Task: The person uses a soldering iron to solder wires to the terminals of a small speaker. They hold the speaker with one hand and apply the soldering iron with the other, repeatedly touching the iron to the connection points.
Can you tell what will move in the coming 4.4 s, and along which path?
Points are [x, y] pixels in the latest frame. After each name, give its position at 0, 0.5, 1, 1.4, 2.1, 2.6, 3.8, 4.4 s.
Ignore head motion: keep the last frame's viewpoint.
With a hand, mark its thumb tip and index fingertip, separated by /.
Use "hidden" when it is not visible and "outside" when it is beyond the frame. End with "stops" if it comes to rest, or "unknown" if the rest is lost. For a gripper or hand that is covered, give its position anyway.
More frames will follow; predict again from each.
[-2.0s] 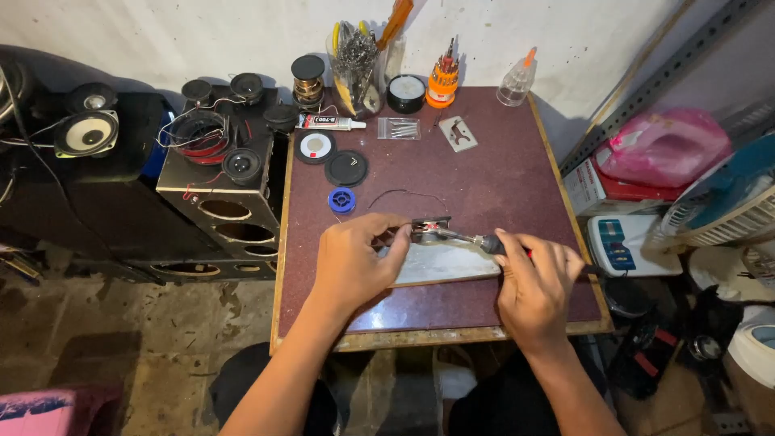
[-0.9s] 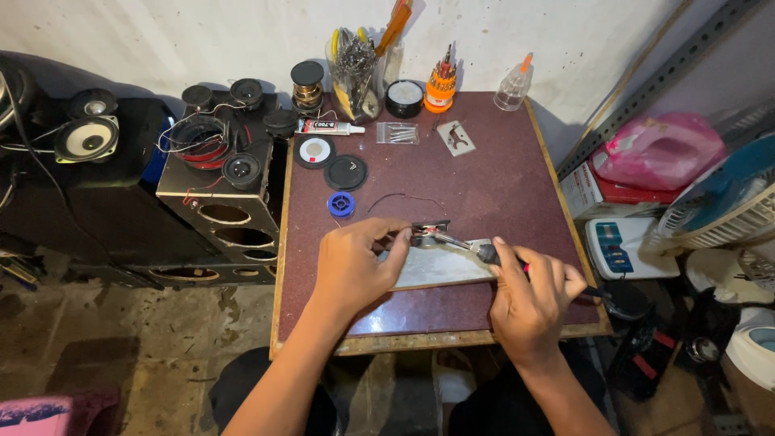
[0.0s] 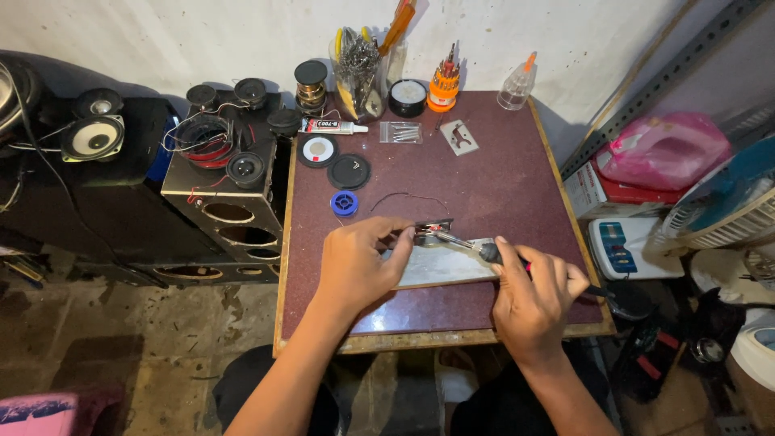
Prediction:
blue-handled soldering iron: [503, 257] [504, 257] [505, 256] [504, 256] [538, 223] [536, 206] [535, 213] [524, 211]
left hand: [409, 234]/[413, 228] [410, 233]/[414, 229] [410, 234]/[413, 228] [410, 233]/[413, 229] [408, 230]/[413, 228] [414, 233]/[413, 232] [413, 221]/[415, 217] [417, 215]/[422, 208]
right hand: [496, 258]/[499, 241] [497, 258]/[501, 242] [498, 257]/[500, 242] [500, 258]/[501, 241] [535, 226]/[534, 211] [538, 205]/[538, 191] [542, 202]/[544, 196] [530, 199]/[529, 196]

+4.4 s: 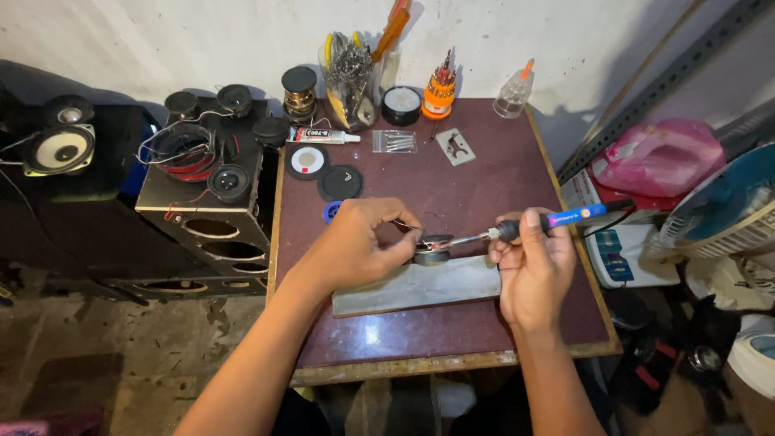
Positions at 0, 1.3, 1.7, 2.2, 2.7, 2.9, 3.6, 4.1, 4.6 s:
blue-handled soldering iron: [526, 226] [499, 228] [492, 232] [529, 222] [530, 228] stops
small round speaker with red terminals: [432, 248] [449, 248] [445, 250] [434, 249] stops
thin solder wire: [403, 223] [426, 212] stops
left hand: [414, 234]/[419, 226] [442, 243]/[444, 236] [447, 244]/[448, 237] [423, 232]/[426, 231] [416, 232]/[422, 233] [419, 236]/[421, 238] stops
right hand: [533, 214]/[530, 211] [476, 243]/[490, 220] [466, 242]/[481, 217] [528, 227]/[521, 203] [547, 213]/[516, 219] [545, 210]/[513, 218] [541, 210]/[510, 219] stops

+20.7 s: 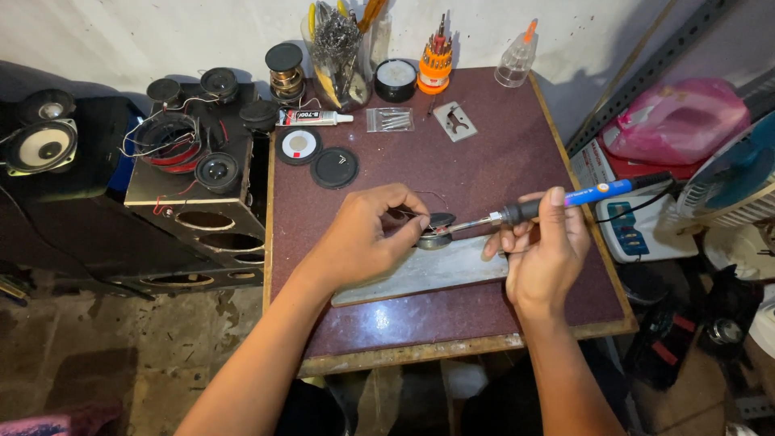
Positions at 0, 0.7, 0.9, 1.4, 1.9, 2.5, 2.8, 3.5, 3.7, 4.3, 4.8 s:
blue-handled soldering iron: [539, 207] [536, 206] [536, 205] [537, 206] [552, 208] [567, 200] stops
left hand: [421, 223]/[424, 222] [422, 224]/[425, 223] [422, 223]/[425, 222] [424, 226]/[425, 224] [416, 214]/[421, 211] [391, 208]/[397, 189] [416, 230]/[423, 221] [430, 229]/[429, 217] [435, 232]/[435, 218] [427, 220]/[431, 217] [397, 206]/[407, 196]
right hand: [561, 190]/[524, 200] [557, 188]/[520, 198] [558, 188]/[521, 197] [559, 189]/[523, 198] [583, 193]/[538, 195] [587, 191]/[555, 184] stops

